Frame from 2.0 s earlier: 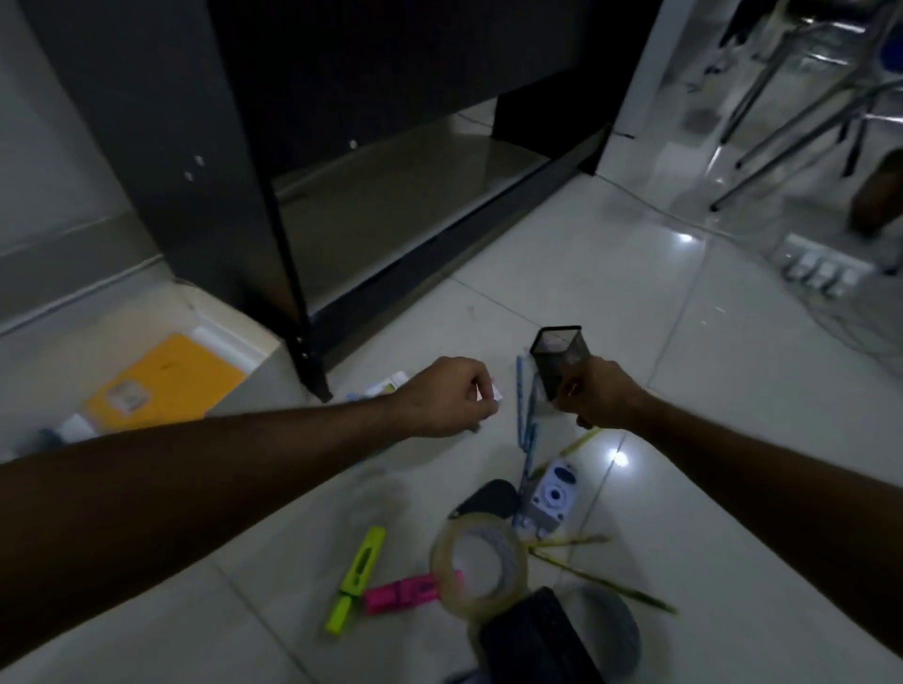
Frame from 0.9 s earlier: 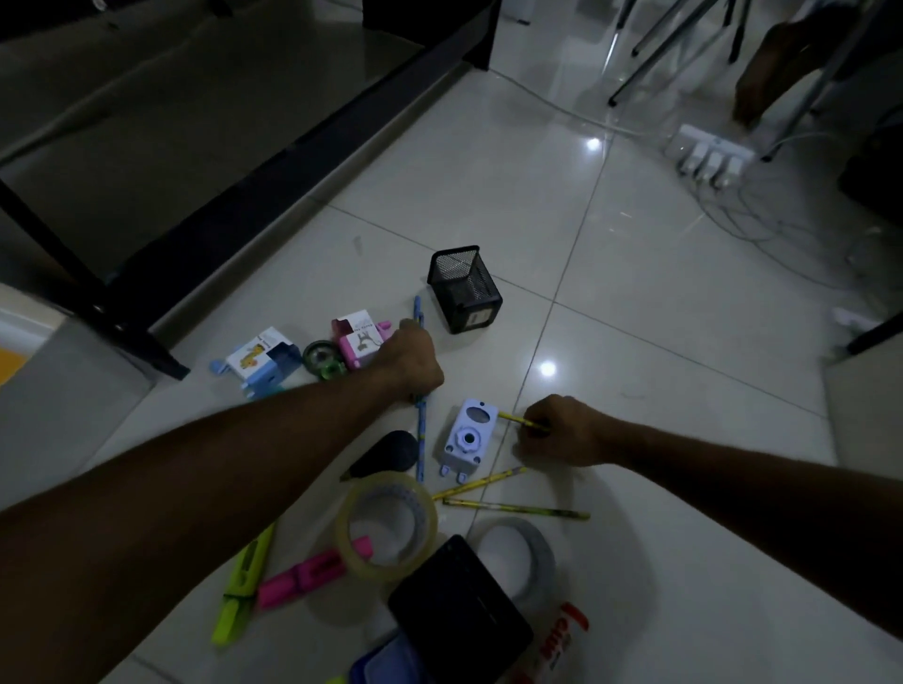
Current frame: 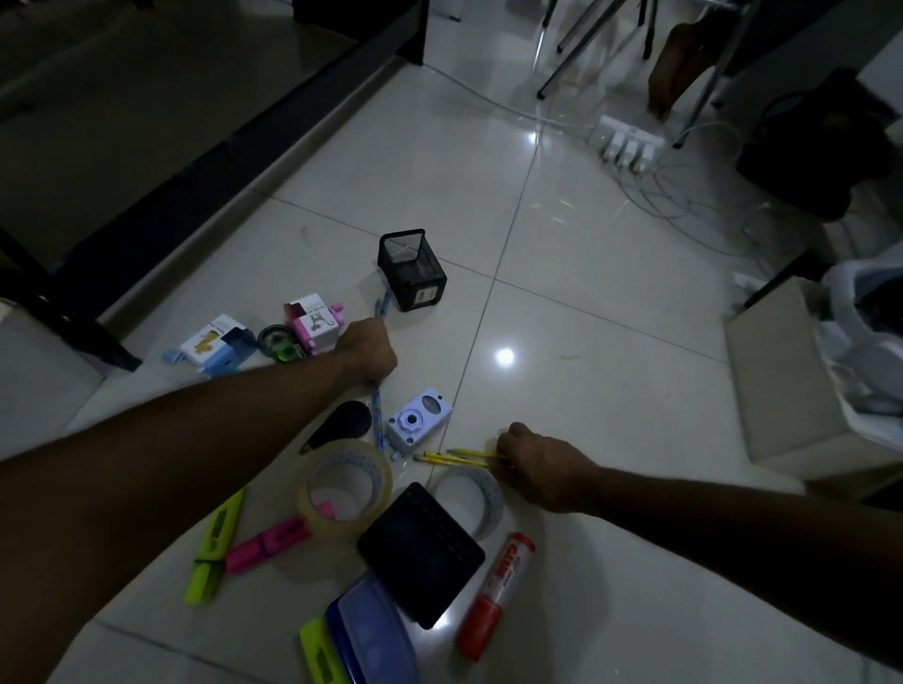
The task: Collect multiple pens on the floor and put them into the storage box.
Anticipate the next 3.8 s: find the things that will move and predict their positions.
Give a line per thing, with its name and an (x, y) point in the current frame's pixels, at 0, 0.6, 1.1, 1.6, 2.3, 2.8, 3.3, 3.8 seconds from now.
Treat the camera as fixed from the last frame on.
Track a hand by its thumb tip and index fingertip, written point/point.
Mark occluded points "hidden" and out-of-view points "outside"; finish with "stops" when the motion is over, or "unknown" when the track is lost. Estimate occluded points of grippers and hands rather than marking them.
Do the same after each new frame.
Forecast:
bunch of blue pencils: (378, 367) (329, 374) (43, 385) outside outside outside outside outside
bunch of yellow pencils: (473, 458) (499, 415) (224, 311) outside outside outside stops
left hand: (384, 354)/(374, 342) (363, 333)/(373, 336) (134, 310)/(131, 320) outside outside outside outside outside
right hand: (497, 467)/(507, 459) (532, 441)/(528, 440) (235, 339)/(234, 353) outside outside outside outside outside

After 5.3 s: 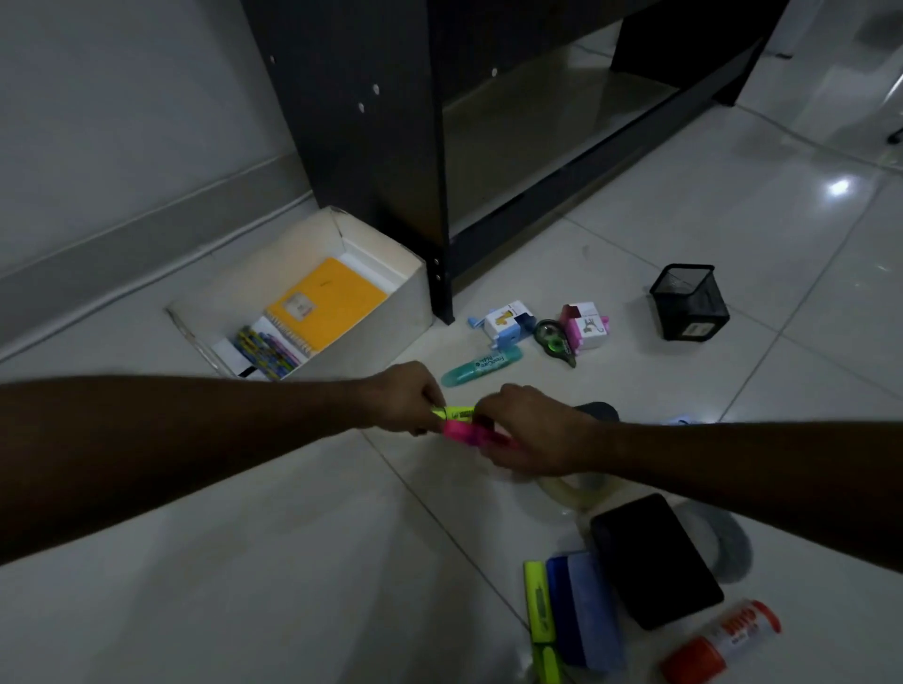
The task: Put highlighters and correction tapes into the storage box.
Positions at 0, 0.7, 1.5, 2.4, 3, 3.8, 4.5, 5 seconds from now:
pink highlighter: (474, 434) (284, 255) (227, 343) (249, 331) (226, 361) (257, 323) (228, 340) (228, 359)
yellow highlighter: (451, 413) (285, 294) (224, 363) (229, 367) (239, 378) (250, 354) (220, 357) (250, 374)
left hand: (448, 427)/(441, 421) (259, 262)/(271, 262) (214, 339)/(220, 340) (221, 344)/(213, 347) (220, 345)/(211, 349) (233, 360)/(243, 344) (218, 324)/(198, 328) (233, 333)/(225, 332)
right hand: (479, 448)/(485, 432) (276, 266)/(287, 255) (237, 350)/(245, 349) (250, 334)/(271, 338) (228, 350)/(244, 348) (264, 342)/(280, 335) (234, 362)/(259, 348) (268, 333)/(272, 331)

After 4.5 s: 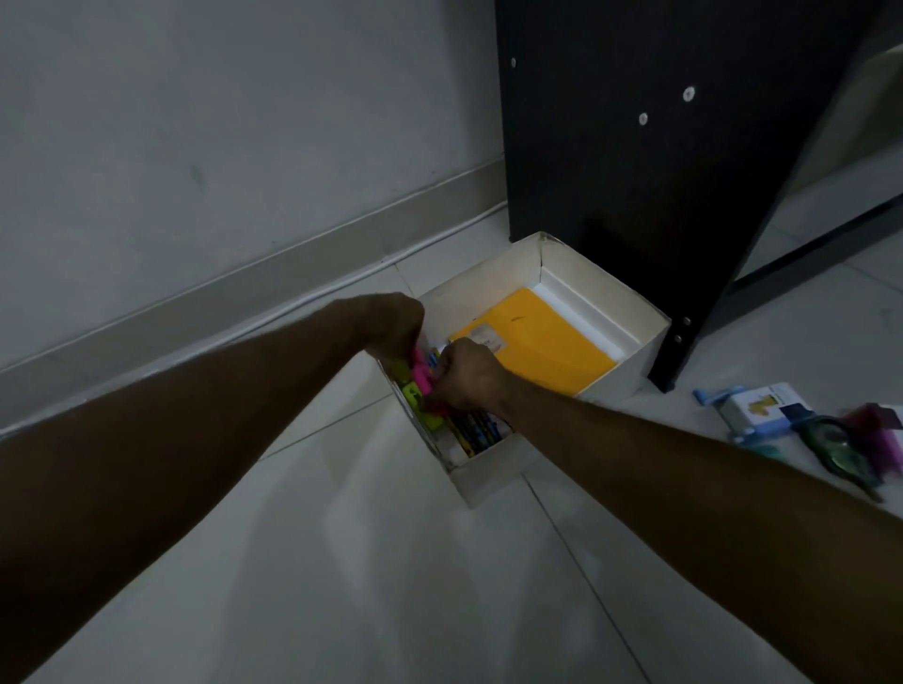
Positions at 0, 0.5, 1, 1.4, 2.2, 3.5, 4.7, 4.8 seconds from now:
pink highlighter: (422, 377) (426, 411) stops
yellow highlighter: (416, 399) (448, 430) (448, 430) (448, 430) (448, 430) hidden hidden hidden
yellow highlighter: hidden hidden outside outside (818, 613) (752, 451) (411, 394) (411, 395)
teal pen-shaped correction tape: (749, 473) (749, 473) (749, 473) (749, 473) (749, 473) (742, 417) (446, 344) (445, 347)
green correction tape dispenser: (840, 451) (840, 451) (840, 451) (840, 451) (840, 451) (825, 364) (447, 368) hidden
left hand: (413, 356)/(393, 356) (430, 371)/(421, 367) (681, 510)/(676, 492) outside (753, 592)/(787, 558) (683, 439)/(680, 411) (413, 363)/(425, 346) (408, 371)/(423, 349)
right hand: (421, 399)/(447, 387) (463, 376)/(475, 379) (701, 525)/(705, 525) outside (844, 583)/(847, 590) (857, 412)/(851, 378) (458, 377)/(461, 360) (439, 395)/(447, 373)

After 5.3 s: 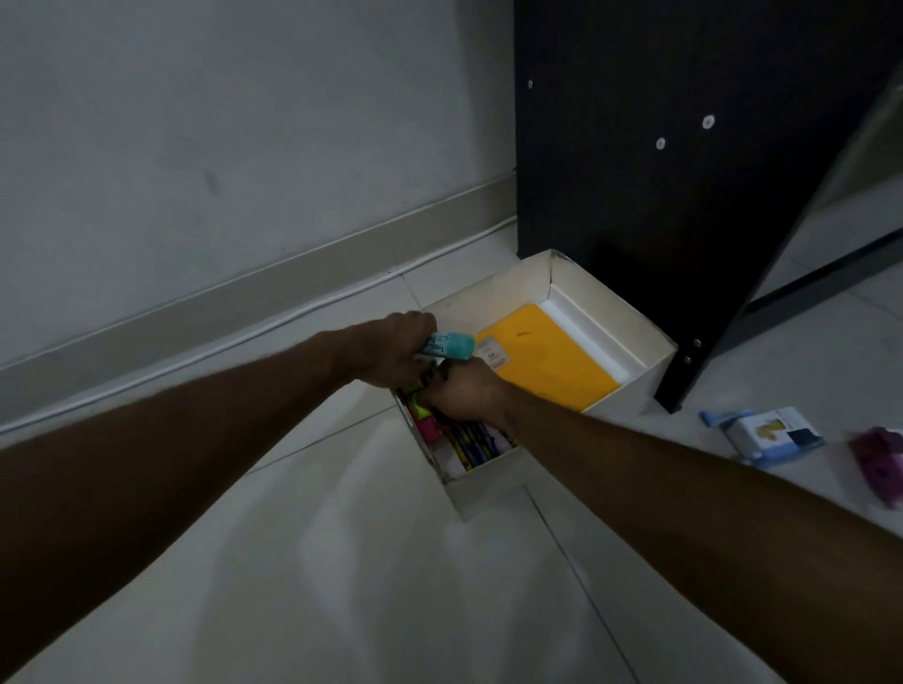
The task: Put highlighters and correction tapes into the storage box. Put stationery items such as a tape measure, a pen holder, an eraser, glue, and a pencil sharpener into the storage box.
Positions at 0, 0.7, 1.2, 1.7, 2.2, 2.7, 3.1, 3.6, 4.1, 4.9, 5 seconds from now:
teal pen-shaped correction tape: (444, 346) (454, 330) (453, 360) (458, 372) (446, 416) (441, 416) (441, 416) (448, 405) (469, 398) stops
green correction tape dispenser: hidden hidden (452, 394) (452, 394) (451, 380) (450, 378) (443, 374) (448, 446) (458, 445) stops
blue and white pencil sharpener: (773, 436) (773, 436) (773, 436) (773, 436) (773, 436) (773, 436) (773, 436) (773, 436) (773, 436) (763, 442) (758, 449)
left hand: (430, 360)/(427, 345) (425, 324)/(411, 336) (421, 353)/(425, 349) (434, 354)/(442, 341) (433, 390)/(431, 390) (433, 378)/(417, 388) (431, 384)/(411, 392) (430, 381)/(440, 376) (458, 383)/(470, 376) (771, 473)/(766, 432) (774, 492)/(768, 430)
right hand: (428, 389)/(427, 380) (429, 437)/(451, 428) (490, 373)/(493, 341) (465, 400)/(492, 395) (455, 390)/(469, 381) (461, 389)/(468, 381) (451, 385)/(460, 367) (455, 421)/(466, 414) (501, 394)/(514, 401) (796, 470)/(772, 396) (786, 477)/(769, 415)

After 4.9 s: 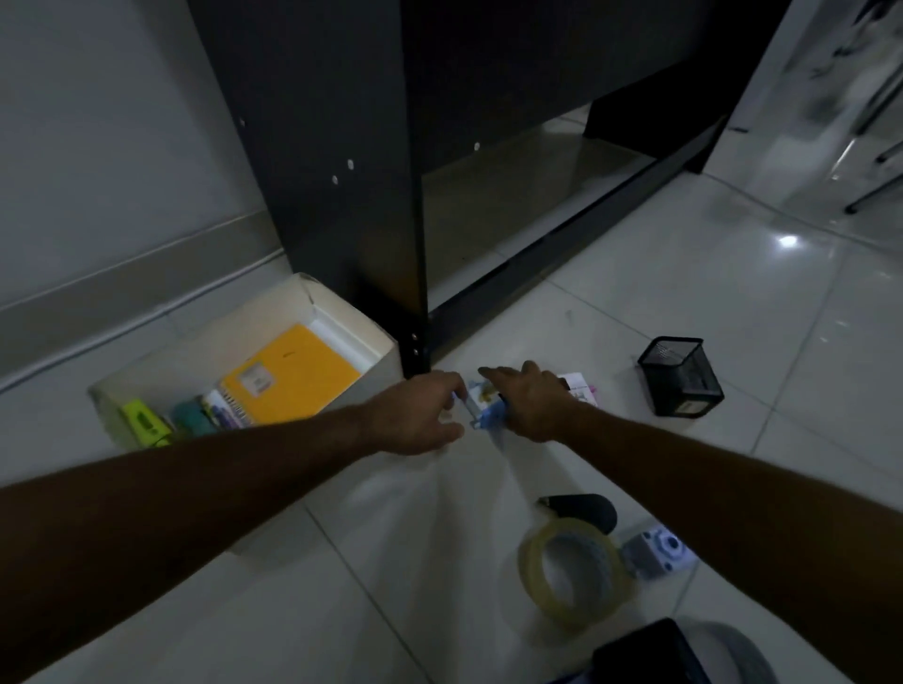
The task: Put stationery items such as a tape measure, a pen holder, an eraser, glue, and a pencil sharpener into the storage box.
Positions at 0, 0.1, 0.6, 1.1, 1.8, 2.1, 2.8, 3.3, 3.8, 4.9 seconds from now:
blue and white pencil sharpener: (485, 405) (479, 412) (494, 407) (449, 410) (184, 342) (203, 399) (206, 404) (192, 412) hidden (192, 414)
pink and white pencil sharpener: (576, 389) (576, 389) (563, 405) (509, 394) (281, 327) (236, 351) (199, 371) (193, 376) hidden (206, 381)
wide yellowish tape roll: (573, 571) (573, 571) (573, 571) (573, 571) (573, 571) (573, 571) (573, 571) (573, 571) (573, 571) (562, 516)
left hand: (466, 427)/(466, 397) (476, 441)/(474, 395) (502, 419)/(485, 386) (456, 413)/(448, 385) (190, 354)/(180, 363) (210, 416)/(199, 407) (221, 419)/(178, 402) (208, 426)/(148, 416) (248, 394)/(227, 389) (575, 603)/(571, 462)
right hand: (502, 420)/(484, 369) (500, 428)/(487, 383) (548, 384)/(548, 364) (506, 395)/(499, 361) (246, 307)/(251, 296) (217, 348)/(218, 316) (219, 380)/(193, 359) (218, 383)/(203, 367) (259, 347)/(250, 344) (541, 527)/(553, 453)

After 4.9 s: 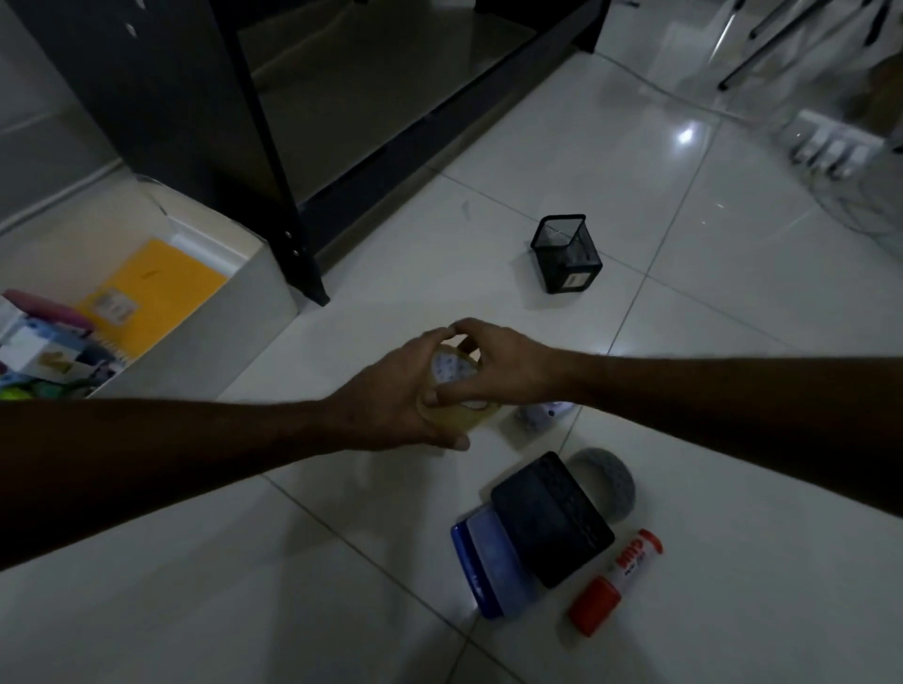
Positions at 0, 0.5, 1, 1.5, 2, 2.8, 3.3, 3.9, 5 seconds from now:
wide yellowish tape roll: (457, 386) (457, 405) (470, 403) (299, 286) (72, 238) (117, 297) (116, 293) stops
thin clear tape roll: (600, 485) (600, 485) (606, 428) (399, 264) (122, 205) (77, 258) stops
black teardrop correction tape: (487, 382) (487, 382) (487, 382) (487, 382) (487, 382) (487, 382) (487, 382) (487, 382) (497, 286)
left hand: (465, 449)/(459, 334) (467, 456)/(449, 404) (469, 444)/(448, 401) (278, 314)/(253, 290) (67, 238)/(53, 229) (35, 295)/(34, 303) (83, 272)/(88, 263) (399, 331)/(397, 323) (507, 276)/(505, 276)
right hand: (430, 392)/(444, 331) (585, 437)/(595, 431) (603, 399)/(603, 392) (413, 230)/(429, 232) (153, 168)/(181, 186) (98, 232)/(132, 252) (104, 223)/(134, 227) (442, 356)/(458, 333) (577, 275)/(590, 265)

